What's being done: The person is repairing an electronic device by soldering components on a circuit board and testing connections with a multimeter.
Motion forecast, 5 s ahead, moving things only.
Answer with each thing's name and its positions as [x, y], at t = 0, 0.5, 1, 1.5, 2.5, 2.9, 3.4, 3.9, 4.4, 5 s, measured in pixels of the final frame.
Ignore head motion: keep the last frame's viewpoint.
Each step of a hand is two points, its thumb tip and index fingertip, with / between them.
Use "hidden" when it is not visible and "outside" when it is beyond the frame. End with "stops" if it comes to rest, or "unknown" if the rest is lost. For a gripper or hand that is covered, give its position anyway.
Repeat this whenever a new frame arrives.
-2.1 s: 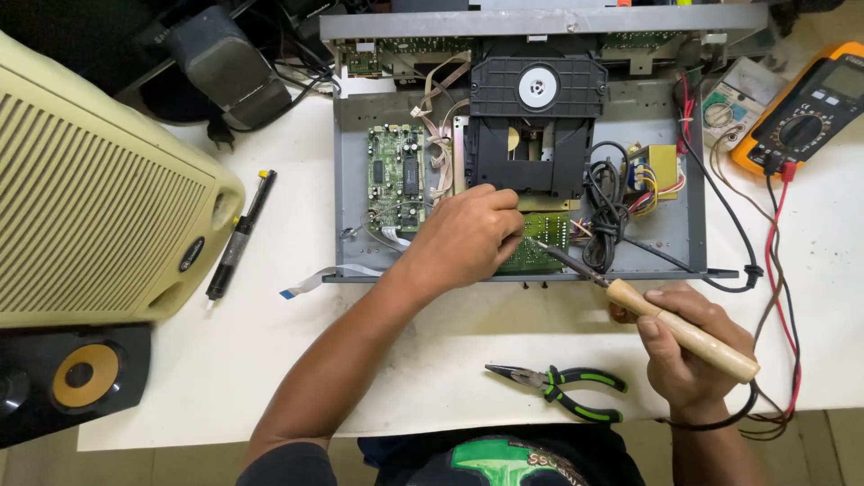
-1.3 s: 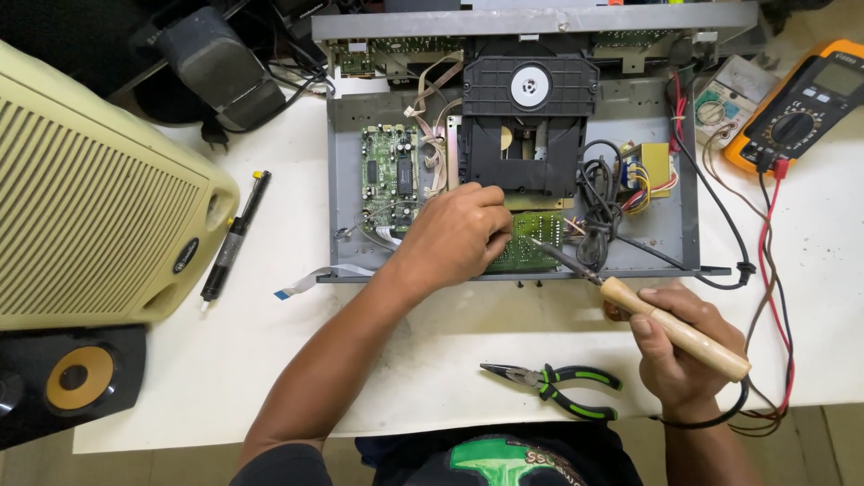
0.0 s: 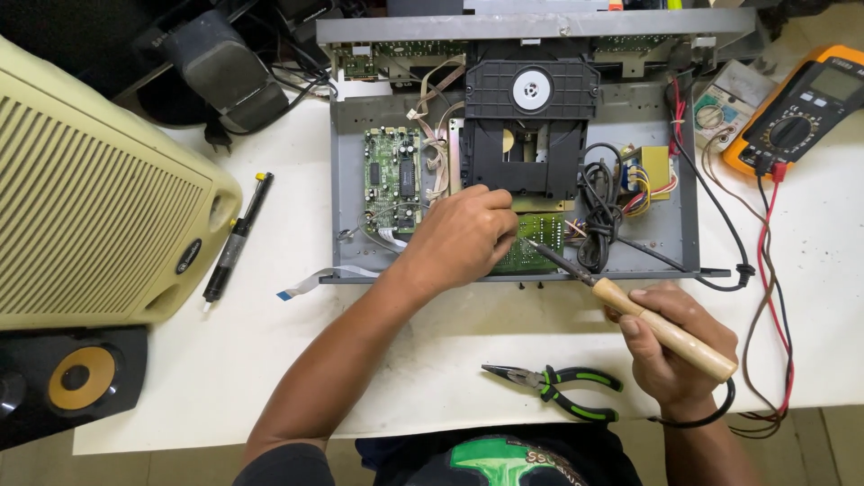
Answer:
left hand: [514, 236]/[506, 240] [515, 235]/[506, 241] [508, 229]/[503, 235] [506, 225]/[504, 231] [513, 223]/[499, 238] stops
right hand: [629, 316]/[638, 298] [631, 317]/[641, 299] [647, 325]/[657, 303] [630, 317]/[639, 301] [623, 320]/[632, 300] [622, 321]/[631, 301] [623, 322]/[631, 302] [622, 322]/[630, 302] [620, 323]/[628, 302] [611, 334]/[621, 312]

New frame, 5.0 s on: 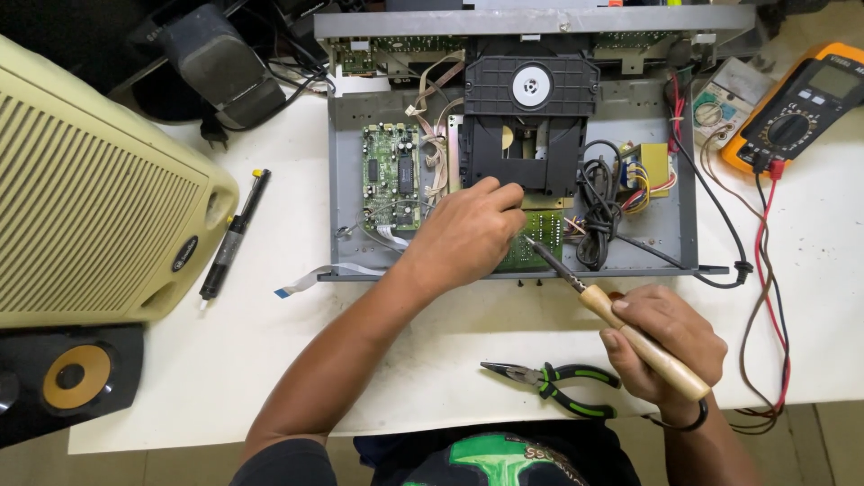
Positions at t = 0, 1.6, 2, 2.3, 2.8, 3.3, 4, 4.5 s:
soldering iron with wooden handle: [616, 315] hidden [683, 314] [646, 311] [613, 315] [607, 316] stops
left hand: [510, 217]/[500, 234] [518, 211]/[511, 209] [468, 255]/[467, 213] [471, 258]/[466, 222] [475, 256]/[468, 221] stops

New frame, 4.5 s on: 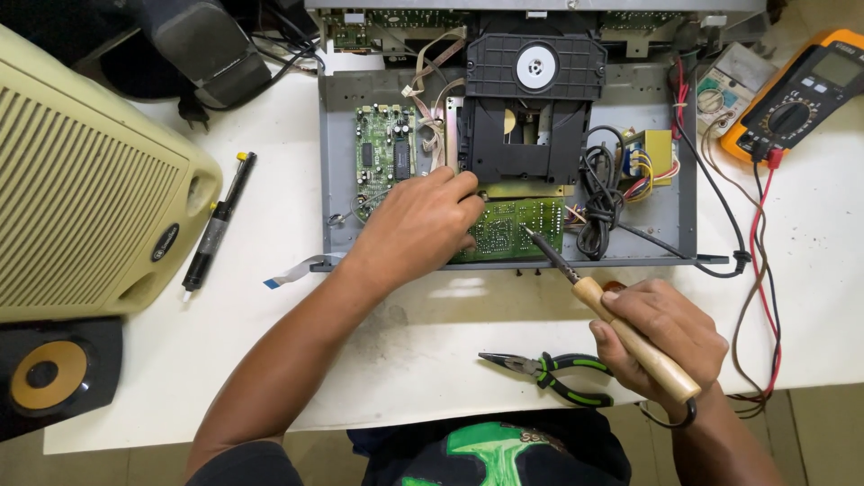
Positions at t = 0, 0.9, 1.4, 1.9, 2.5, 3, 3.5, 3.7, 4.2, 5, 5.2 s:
blue and yellow solder spool: hidden hidden hidden [249, 299] [263, 327] stops
black and yellow desoldering pump: [217, 224] [217, 224] [217, 224] [217, 224] [217, 224] [227, 216] [143, 209] [110, 227] [89, 308] [136, 275] [165, 262]
left hand: [476, 248]/[466, 213] [479, 249]/[465, 214] [432, 237]/[415, 207] [265, 300]/[264, 259] [296, 321]/[261, 282] [231, 246]/[214, 214] [186, 235]/[181, 203] [138, 248]/[159, 217] outside/[178, 312] [205, 276]/[146, 253] [273, 252]/[209, 234]

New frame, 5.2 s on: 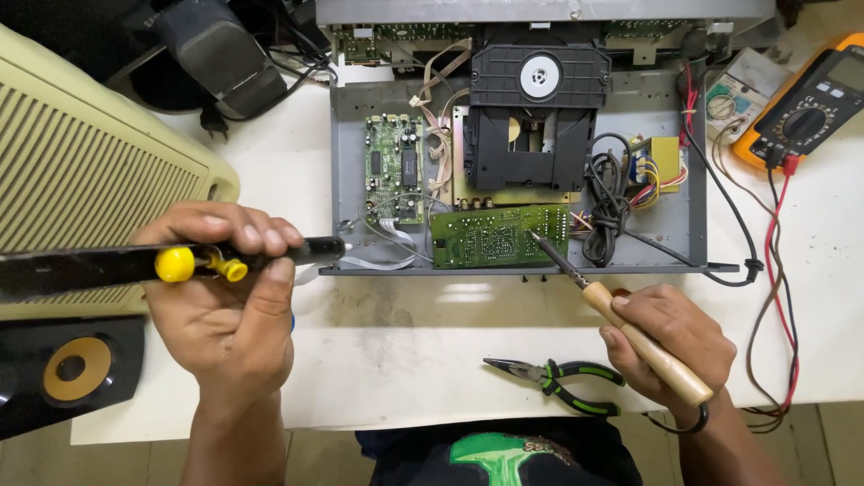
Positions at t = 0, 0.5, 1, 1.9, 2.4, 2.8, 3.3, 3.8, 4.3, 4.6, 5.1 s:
soldering iron with wooden handle: [618, 316] [620, 318] [622, 317] [625, 318] [627, 319] [627, 320] [635, 321] [655, 322] [632, 319] stops
black and yellow desoldering pump: [182, 263] [277, 245] [470, 170] [542, 174] [548, 184] [546, 181] [548, 187] [560, 201] [539, 208] [552, 201] [552, 201]
left hand: [283, 256]/[224, 238] [342, 281]/[346, 224] [484, 217]/[502, 178] [548, 221]/[558, 172] [555, 222]/[556, 184] [554, 216]/[550, 186] [556, 220]/[552, 186] [562, 228]/[559, 185] [552, 243]/[554, 203] [555, 235]/[551, 192] [556, 233]/[550, 195]
right hand: [608, 327]/[619, 307] [609, 330]/[619, 308] [611, 330]/[622, 309] [613, 331]/[624, 308] [615, 332]/[625, 309] [615, 332]/[625, 309] [623, 332]/[633, 309] [642, 330]/[656, 310] [622, 329]/[632, 306] stops

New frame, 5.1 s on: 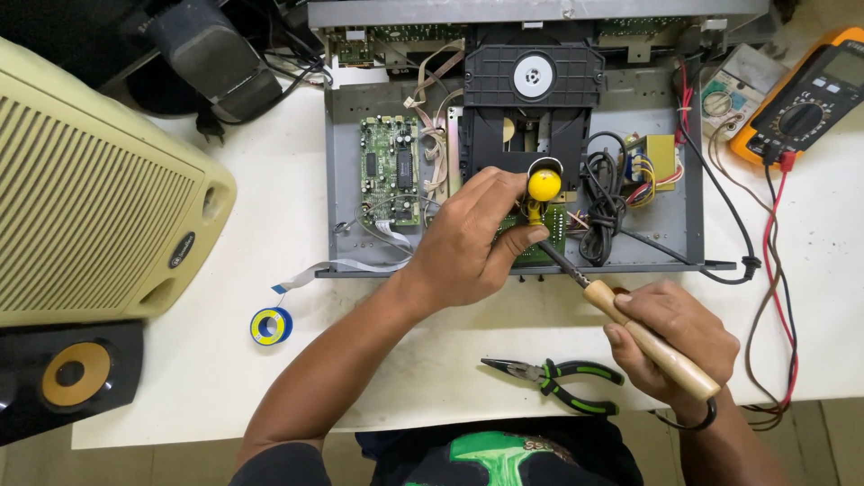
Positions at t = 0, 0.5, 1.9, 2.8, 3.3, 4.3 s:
black and yellow desoldering pump: [540, 198] [515, 172] [490, 174] [450, 150] [467, 151] [502, 176]
left hand: [545, 230]/[539, 192] [534, 219]/[487, 141] [526, 214]/[453, 117] [477, 179]/[445, 141] [503, 193]/[431, 130] [525, 206]/[509, 160]

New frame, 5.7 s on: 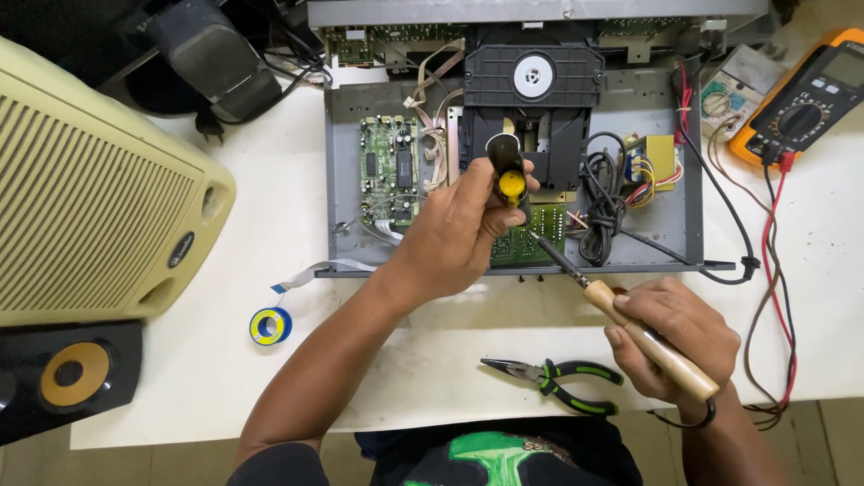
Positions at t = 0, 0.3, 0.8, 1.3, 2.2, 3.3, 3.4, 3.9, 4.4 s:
soldering iron with wooden handle: [622, 315] [625, 316] [639, 317] [623, 315] [636, 299] [641, 293] stops
black and yellow desoldering pump: [510, 182] [516, 185] [527, 200] [499, 193] [517, 193] [516, 194] [515, 192] [491, 169] [482, 174]
left hand: [514, 205]/[524, 176] [520, 210]/[528, 182] [527, 223]/[527, 197] [509, 222]/[512, 175] [521, 225]/[526, 189] [521, 228]/[520, 188] [521, 227]/[520, 189] [513, 207]/[460, 117] [504, 209]/[464, 122]
right hand: [611, 325]/[619, 304] [614, 327]/[623, 305] [628, 328]/[640, 306] [612, 326]/[620, 305] [631, 317]/[632, 292] [644, 309]/[646, 282] stops

